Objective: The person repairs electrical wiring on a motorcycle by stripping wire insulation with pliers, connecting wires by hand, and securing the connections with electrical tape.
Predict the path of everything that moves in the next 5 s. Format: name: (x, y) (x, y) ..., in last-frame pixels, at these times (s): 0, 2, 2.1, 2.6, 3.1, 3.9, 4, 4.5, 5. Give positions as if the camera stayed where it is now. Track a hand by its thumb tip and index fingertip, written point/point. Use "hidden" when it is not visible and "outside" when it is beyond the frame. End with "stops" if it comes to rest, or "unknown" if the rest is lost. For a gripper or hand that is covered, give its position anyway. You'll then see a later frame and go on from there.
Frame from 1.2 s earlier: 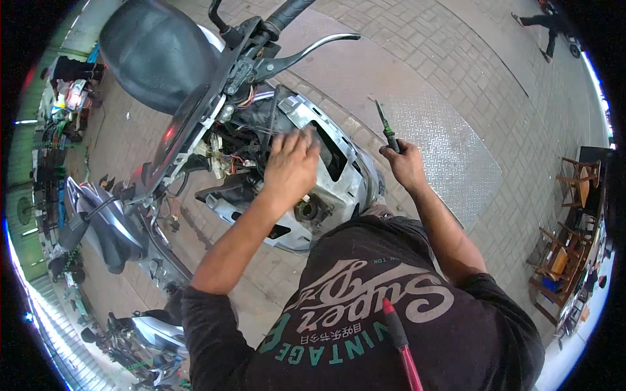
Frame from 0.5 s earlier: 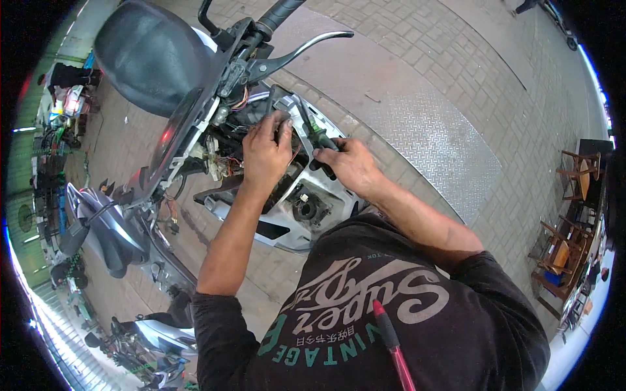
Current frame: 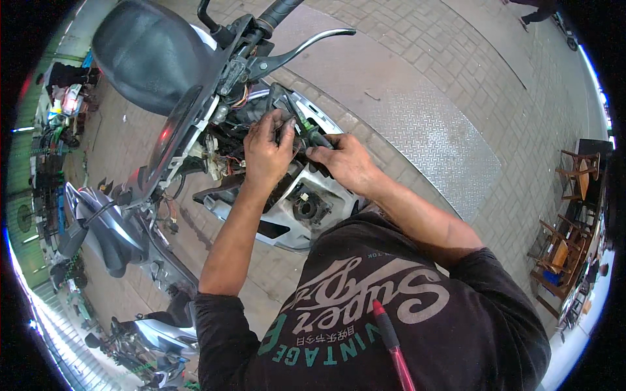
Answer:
green and black pliers: (306, 126) (384, 128) (374, 132) (310, 132) (303, 120) (298, 117) (296, 118) (301, 110) (418, 88)
thin blue-green wire: (280, 123) (255, 127) (259, 117) hidden hidden hidden hidden hidden hidden
left hand: (290, 123)/(281, 111) (274, 145)/(274, 142) (286, 139)/(282, 136) (281, 118)/(274, 108) (285, 117)/(278, 109) (287, 117)/(279, 108) (286, 118)/(278, 108) (288, 111)/(282, 103) (286, 121)/(275, 107)
right hand: (309, 153)/(317, 158) (377, 143)/(375, 145) (369, 151)/(369, 149) (310, 160)/(311, 158) (309, 144)/(309, 151) (306, 145)/(314, 145) (306, 143)/(315, 142) (306, 132)/(312, 138) (403, 94)/(404, 101)

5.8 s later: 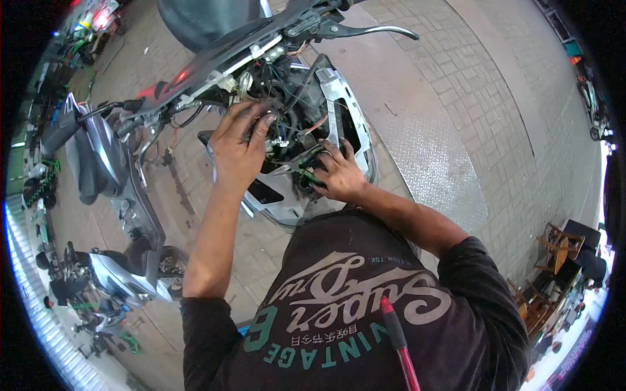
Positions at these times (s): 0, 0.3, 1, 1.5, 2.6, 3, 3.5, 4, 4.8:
small white connector with short wires: hidden hidden hidden hidden (317, 164) (319, 186) (323, 194) (314, 188) (312, 181)
thin brown wire: (275, 106) (275, 109) (274, 106) (275, 108) (293, 107) stops
left hand: (270, 117)/(267, 104) (263, 120)/(255, 114) (260, 127)/(257, 120) (259, 143)/(253, 137) (306, 171)/(298, 167) (300, 189)/(312, 160) (297, 199)/(307, 189) (290, 202)/(289, 187) (308, 183)/(307, 183)
right hand: (316, 188)/(317, 174) (331, 200)/(329, 189) (308, 172)/(312, 174) (315, 166)/(312, 161) (315, 149)/(313, 146) (324, 185)/(320, 182) (325, 195)/(326, 186) (325, 192)/(327, 173) (325, 185)/(319, 174)

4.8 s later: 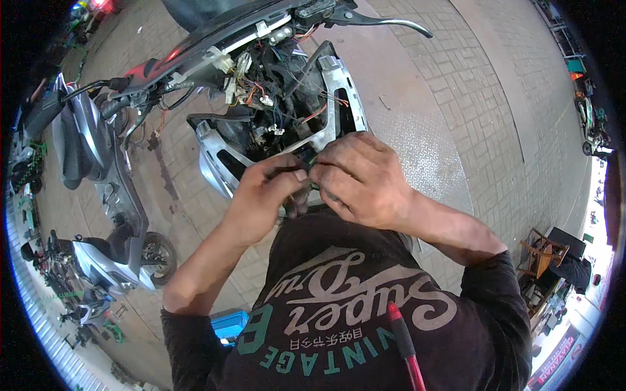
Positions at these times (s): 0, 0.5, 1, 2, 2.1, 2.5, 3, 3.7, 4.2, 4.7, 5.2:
small white connector with short wires: (311, 176) (319, 190) (347, 172) (372, 137) (372, 138) (373, 138) (373, 139) (268, 97) (257, 114) (259, 116) (262, 124)
thin brown wire: (289, 95) (289, 95) (289, 95) (289, 95) (292, 87) (291, 85) (291, 84) (256, 93) (247, 114) (251, 112) (257, 108)
left hand: (306, 177)/(305, 177) (306, 191)/(302, 179) (325, 175)/(330, 176) (314, 111)/(312, 100) (321, 111)/(321, 99) (316, 113)/(317, 94) (321, 110)/(328, 98) (243, 122)/(233, 113) (237, 133)/(227, 125) (241, 134)/(233, 128) (247, 132)/(233, 124)
right hand: (325, 181)/(322, 169) (330, 190)/(326, 177) (349, 170)/(350, 162) (372, 135)/(371, 134) (374, 136)/(372, 135) unknown

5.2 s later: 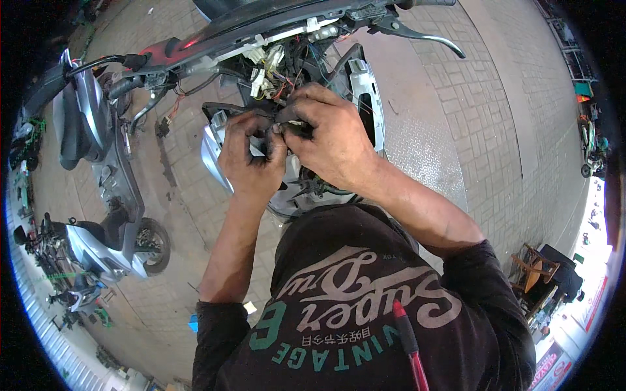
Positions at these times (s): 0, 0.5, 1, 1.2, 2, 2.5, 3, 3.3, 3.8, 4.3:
small white connector with short wires: (294, 123) (305, 150) (341, 151) (344, 150) (345, 151) (346, 142) (342, 142) (332, 142) stops
thin brown wire: (284, 104) (301, 106) (330, 101) (332, 100) (339, 104) (342, 109) (335, 103) (332, 102) stops
left hand: (274, 129)/(262, 119) (293, 128)/(289, 126) (329, 128)/(322, 112) (330, 129)/(323, 109) (335, 130)/(327, 107) (338, 130)/(335, 100) (342, 135)/(344, 127) (333, 131)/(334, 123) (338, 129)/(337, 123) (337, 133)/(334, 131)
right hand: (291, 128)/(287, 114) (314, 138)/(312, 127) (342, 138)/(342, 133) (345, 135)/(344, 132) (351, 131)/(342, 133) (353, 138)/(355, 133) (351, 137)/(349, 133) (346, 138)/(344, 134) (346, 137)/(344, 133) (347, 146)/(351, 126)

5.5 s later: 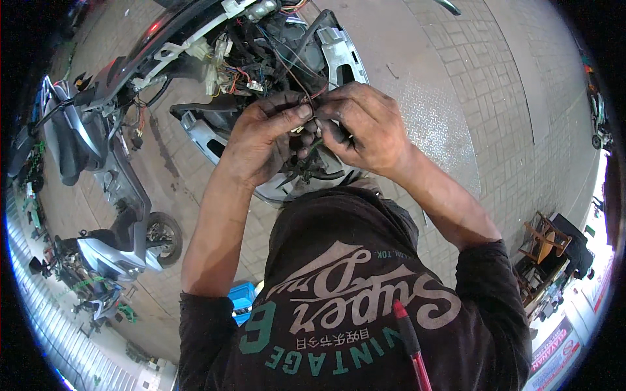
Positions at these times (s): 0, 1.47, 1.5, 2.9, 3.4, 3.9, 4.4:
thin brown wire: (296, 80) (286, 88) (284, 88) (287, 85) (291, 85) (287, 86) (284, 84)
right hand: (324, 128)/(331, 113) (328, 118)/(322, 114) (330, 120)/(328, 107) (327, 123)/(328, 114) (321, 117)/(315, 118) (323, 135)/(319, 115) (314, 120)/(315, 102)

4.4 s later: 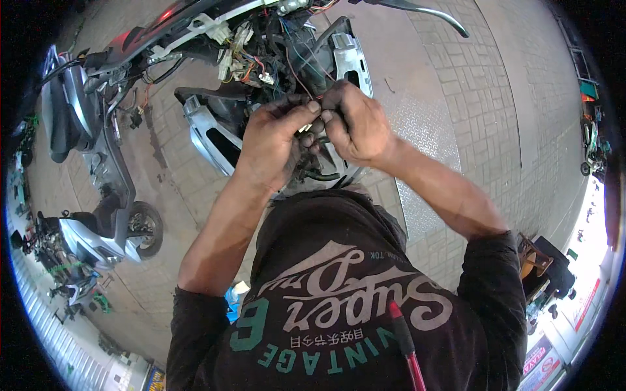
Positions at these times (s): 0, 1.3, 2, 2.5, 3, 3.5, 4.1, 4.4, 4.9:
small white connector with short wires: (304, 128) (330, 119) (320, 129) (323, 126) (325, 124) (322, 122) (311, 125) (320, 114) (321, 114)
thin brown wire: (298, 79) (302, 71) (300, 87) (303, 86) (288, 66) (285, 62) (311, 103) (316, 103) (319, 105)
left hand: (314, 103)/(318, 103) (312, 119)/(318, 107) (303, 118)/(309, 112) (308, 117)/(307, 102) (304, 121)/(315, 105) (300, 116)/(310, 98) (302, 116)/(308, 99) (307, 112)/(309, 91) (306, 107)/(311, 95)
right hand: (322, 117)/(324, 100) (335, 132)/(344, 119) (324, 128)/(319, 118) (328, 120)/(319, 116) (334, 110)/(324, 110) (335, 104)/(326, 104) (326, 114)/(327, 108) (330, 120)/(337, 107) (338, 106)/(334, 102)

